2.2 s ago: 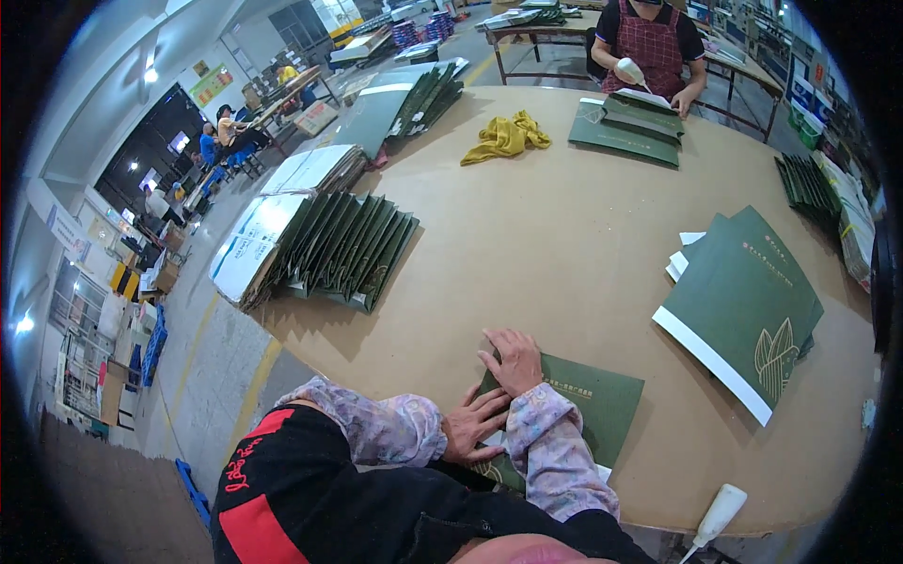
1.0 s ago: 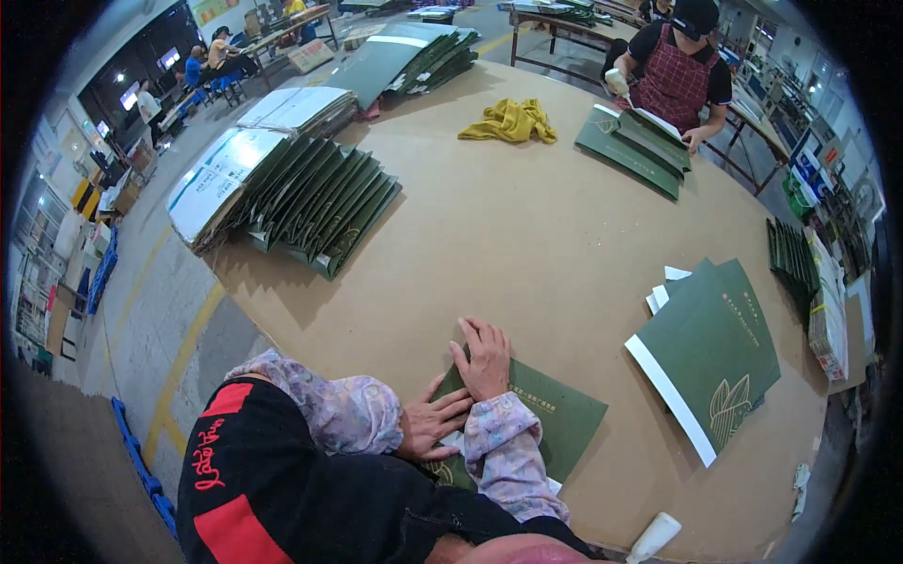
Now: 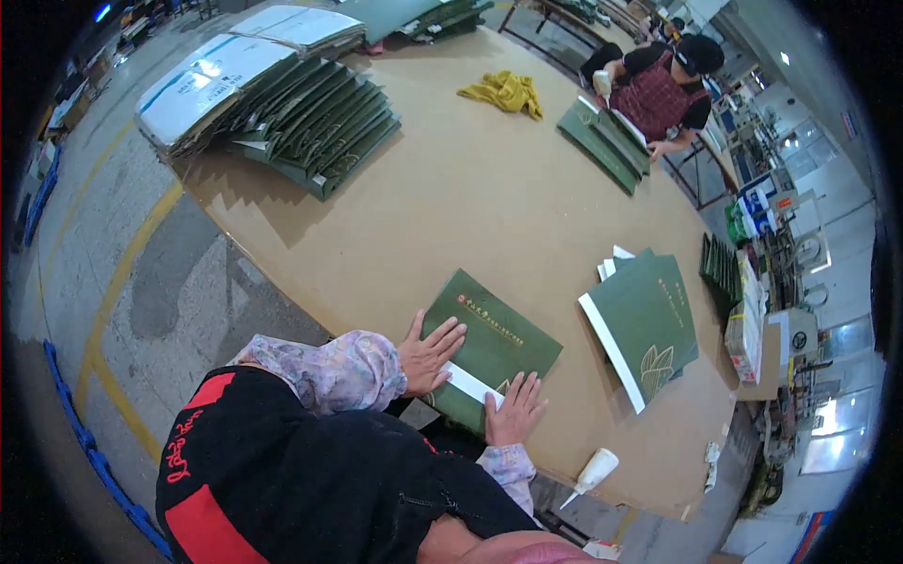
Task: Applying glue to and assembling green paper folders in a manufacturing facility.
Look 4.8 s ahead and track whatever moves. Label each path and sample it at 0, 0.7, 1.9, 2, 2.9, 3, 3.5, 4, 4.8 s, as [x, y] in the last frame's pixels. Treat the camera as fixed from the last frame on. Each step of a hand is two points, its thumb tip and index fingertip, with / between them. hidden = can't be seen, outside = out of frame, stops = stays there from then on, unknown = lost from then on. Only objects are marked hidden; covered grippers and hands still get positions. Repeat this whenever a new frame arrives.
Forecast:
left hand: [449, 376]/[460, 338] [452, 376]/[463, 340] [451, 370]/[465, 330] [452, 370]/[466, 329] [400, 359]/[404, 360] [399, 362]/[402, 362] [393, 361]/[407, 348] [395, 368]/[408, 352] [393, 365]/[403, 356]
right hand: [486, 396]/[521, 376] [468, 330]/[502, 301] [516, 388]/[547, 371] [517, 391]/[549, 374] [529, 441]/[529, 437] [521, 443]/[524, 434] stops

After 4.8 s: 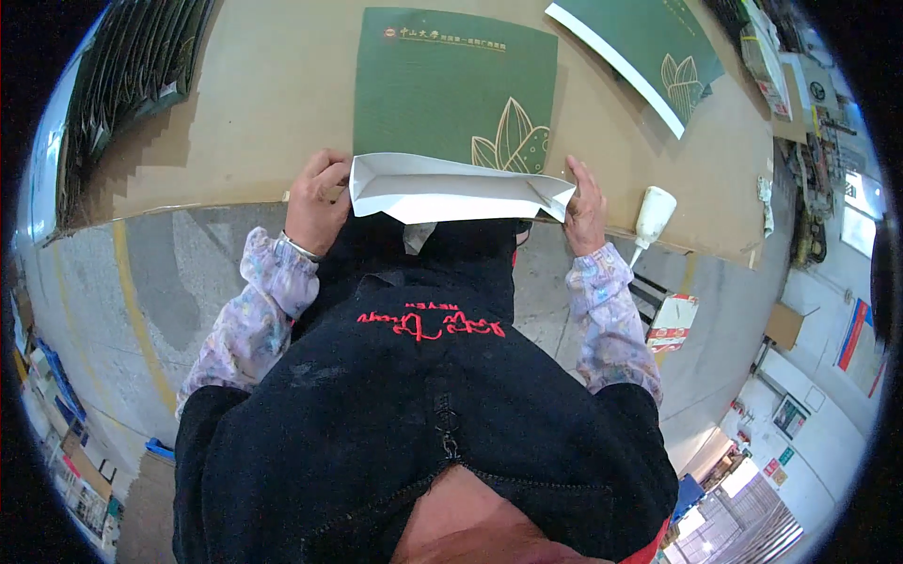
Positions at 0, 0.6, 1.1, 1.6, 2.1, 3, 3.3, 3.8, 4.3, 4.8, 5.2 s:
green paper bag with white bottom flaps: [456, 113] [445, 107] [461, 102] [465, 107] [464, 104] [482, 100] stops
left hand: [350, 183]/[354, 166] [352, 172]/[349, 168] [356, 162]/[366, 143] [364, 169]/[372, 154] [367, 165]/[374, 150] [390, 167]/[393, 155] [405, 168]/[394, 155] [421, 178]/[396, 153] [409, 167]/[392, 153] [406, 159]/[391, 149] [409, 148]/[390, 119]
right hand: [558, 205]/[552, 190] [562, 192]/[555, 177] [557, 195]/[554, 185] [567, 186]/[559, 176] [567, 176]/[565, 170] [571, 174]/[583, 165] [569, 176]/[582, 164] [566, 167]/[579, 154] [570, 156]/[579, 146] [568, 170]/[573, 161] [558, 174]/[561, 172]

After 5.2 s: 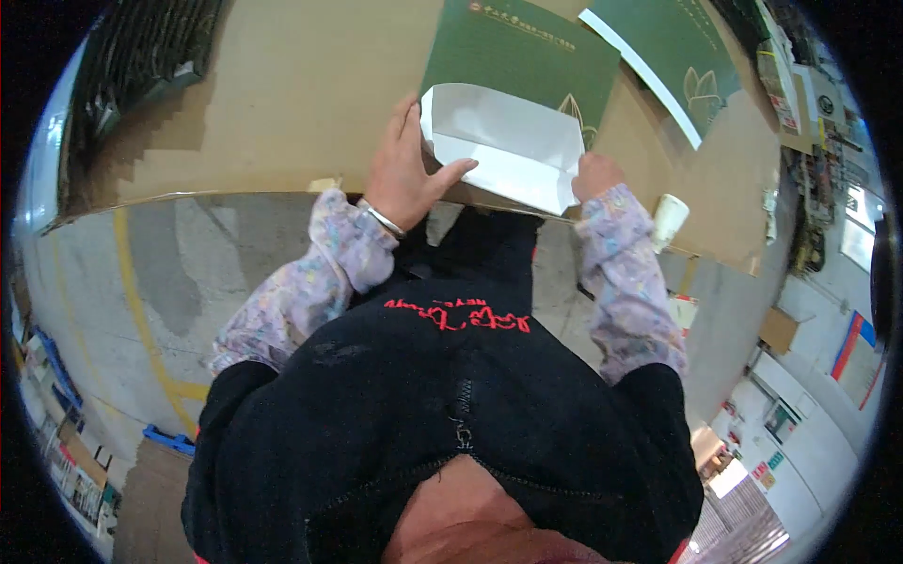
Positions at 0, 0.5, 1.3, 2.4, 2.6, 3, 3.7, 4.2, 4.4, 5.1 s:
green paper bag with white bottom flaps: [515, 99] [499, 95] [493, 93] [498, 95] [499, 89] [496, 84] [494, 82] [495, 82] [501, 85] [495, 99]
left hand: [449, 146]/[429, 115] [383, 110]/[378, 71] [366, 95]/[361, 73] [423, 140]/[419, 75] [432, 155]/[421, 89] [411, 172]/[406, 116] [425, 166]/[413, 106] [412, 172]/[394, 114] [401, 143]/[397, 93] [416, 171]/[417, 124]
right hand: [580, 176]/[582, 173] [518, 171]/[561, 125] [505, 165]/[555, 124] [488, 160]/[543, 123] unknown

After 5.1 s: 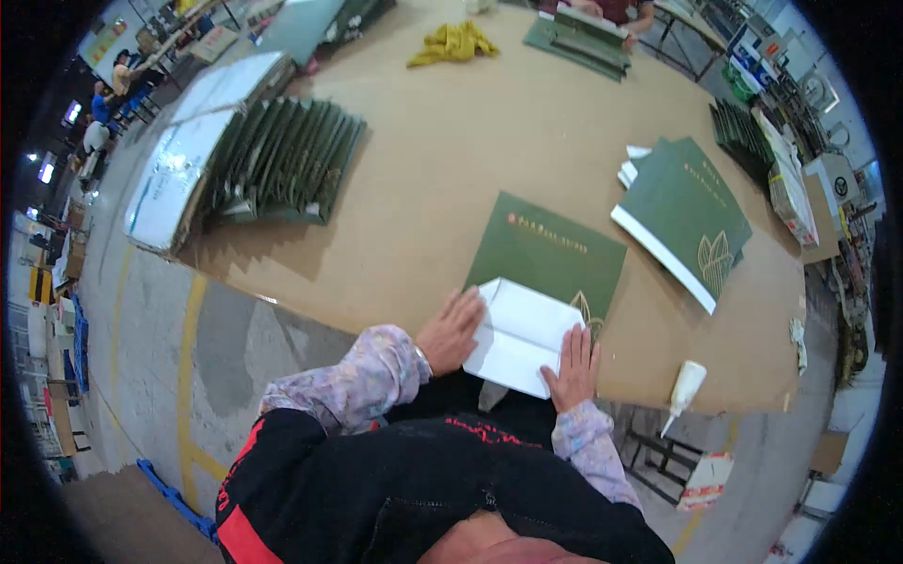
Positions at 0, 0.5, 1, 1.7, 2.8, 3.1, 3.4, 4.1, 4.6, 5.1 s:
left hand: [475, 346]/[480, 309] [497, 341]/[493, 293] [483, 322]/[491, 294] [472, 297]/[478, 273] [463, 390]/[477, 333] [448, 356]/[473, 336] [451, 347]/[474, 333] [453, 349]/[460, 342] [460, 336]/[465, 318] [507, 359]/[512, 317]
right hand: [539, 369]/[571, 332] [540, 335]/[575, 301] [546, 331]/[577, 300] [578, 322]/[584, 309] [530, 413]/[563, 356] [551, 387]/[563, 357] [564, 386]/[566, 364] [575, 383]/[567, 360] [567, 364]/[573, 363] [512, 345]/[520, 312]

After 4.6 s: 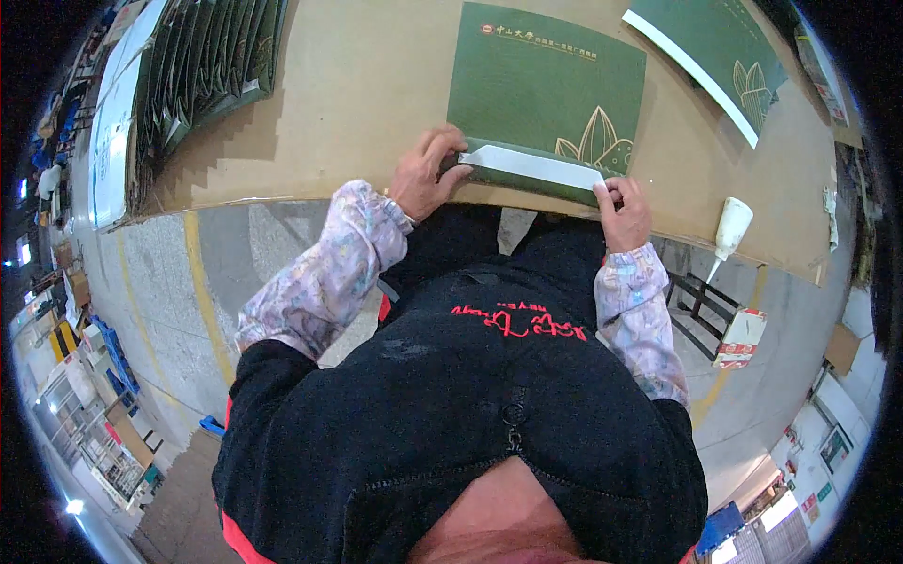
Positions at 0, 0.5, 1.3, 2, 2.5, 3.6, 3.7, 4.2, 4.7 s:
green paper bag with white bottom flaps: [543, 107] [543, 99] [543, 101] [543, 100] [547, 94] stops
left hand: [462, 167]/[463, 145] [524, 188]/[522, 137] [525, 172]/[527, 123] [499, 167]/[506, 123] [503, 154]/[512, 115] [510, 160]/[508, 114] [509, 161]/[506, 115] [507, 159]/[505, 116] [478, 150]/[474, 111]
right hand: [598, 190]/[604, 189] [528, 170]/[531, 130] [526, 147]/[540, 104] [566, 160]/[565, 122] [509, 129]/[516, 97] [559, 149]/[557, 112] [566, 150]/[563, 113] [582, 148]/[576, 116] [504, 144]/[504, 107]

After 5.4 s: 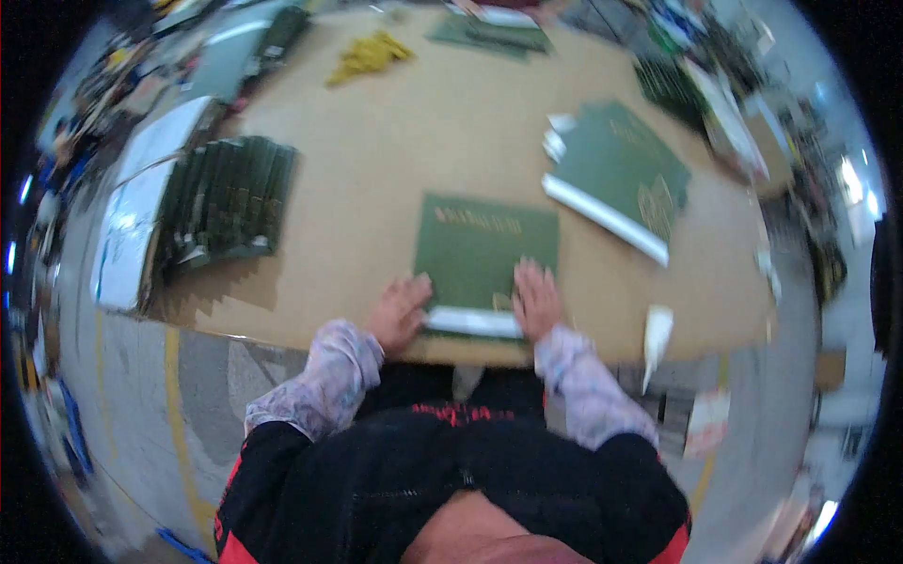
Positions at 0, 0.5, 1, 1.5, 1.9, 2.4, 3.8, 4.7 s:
white glue bottle: [656, 338] [662, 314] [624, 293] [483, 304] [475, 295] [518, 284] [618, 299] [508, 319]
left hand: [418, 315]/[426, 289] [409, 306]/[407, 295] [427, 308]/[427, 301] [432, 313]/[438, 298] [435, 313]/[440, 297] [435, 314]/[439, 298] [427, 317]/[428, 299] [438, 343]/[439, 336]
right hand: [519, 302]/[523, 270] [645, 315]/[677, 300] [642, 287]/[647, 259] [486, 299]/[522, 252] [474, 294]/[511, 247] [528, 279]/[560, 245] [637, 299]/[646, 289] [508, 322]/[544, 283]

